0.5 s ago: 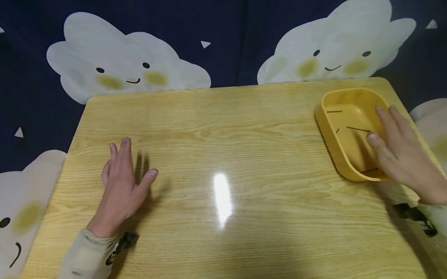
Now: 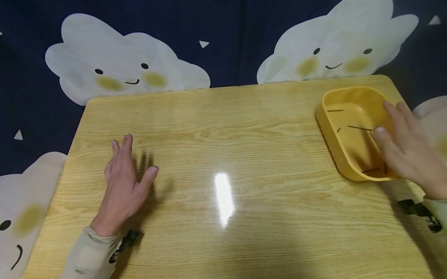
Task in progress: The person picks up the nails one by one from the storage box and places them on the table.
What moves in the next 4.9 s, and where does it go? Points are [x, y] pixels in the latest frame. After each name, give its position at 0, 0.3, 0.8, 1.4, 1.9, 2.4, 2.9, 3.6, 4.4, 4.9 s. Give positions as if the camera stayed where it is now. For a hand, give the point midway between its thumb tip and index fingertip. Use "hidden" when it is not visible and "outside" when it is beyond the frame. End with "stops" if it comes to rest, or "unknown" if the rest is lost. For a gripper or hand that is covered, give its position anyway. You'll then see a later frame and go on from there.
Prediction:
yellow plastic storage box: [363, 133] [363, 133] [363, 133] [363, 133] [363, 133] [363, 133] [366, 133] [366, 134] [356, 139] [351, 142]
right hand: [386, 115] [395, 109] [400, 105] [398, 103] [396, 104] [391, 110] [395, 113] [394, 114] [382, 117] [376, 119]

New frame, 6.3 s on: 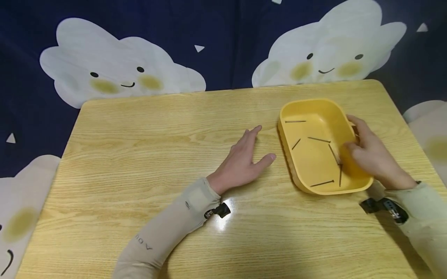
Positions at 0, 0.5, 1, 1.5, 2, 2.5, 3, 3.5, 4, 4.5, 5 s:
yellow plastic storage box: [323, 146] [314, 145] [303, 146] [295, 145] [289, 144] [279, 143] [269, 145] [259, 147] [251, 147] [241, 145] [232, 147]
left hand: [269, 139] [272, 141] [269, 135] [263, 134] [257, 132] [250, 134] [238, 134] [226, 136] [217, 138] [208, 136] [200, 136]
right hand: [347, 126] [337, 126] [326, 127] [320, 127] [313, 127] [305, 126] [294, 127] [283, 130] [274, 130] [266, 130] [259, 132]

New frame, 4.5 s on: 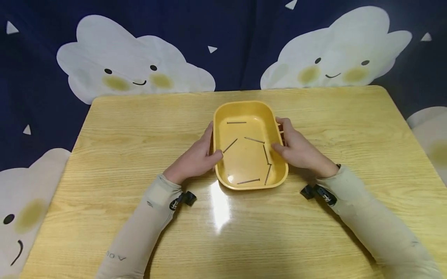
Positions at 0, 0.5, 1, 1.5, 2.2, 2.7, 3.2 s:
yellow plastic storage box: [250, 145] [240, 146] [233, 145] [228, 144] stops
left hand: [219, 135] [211, 134] [205, 133] [200, 133] [196, 133] [198, 132] [199, 128]
right hand: [275, 130] [268, 132] [262, 131] [256, 131] stops

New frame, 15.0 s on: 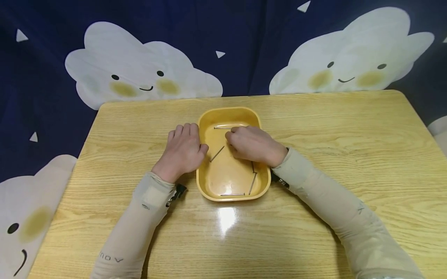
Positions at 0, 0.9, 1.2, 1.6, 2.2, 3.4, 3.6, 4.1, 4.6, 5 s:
right hand: [237, 146] [236, 144] [236, 146] [236, 145] [235, 146] [233, 146] [233, 146] [227, 144] [230, 142] [232, 141]

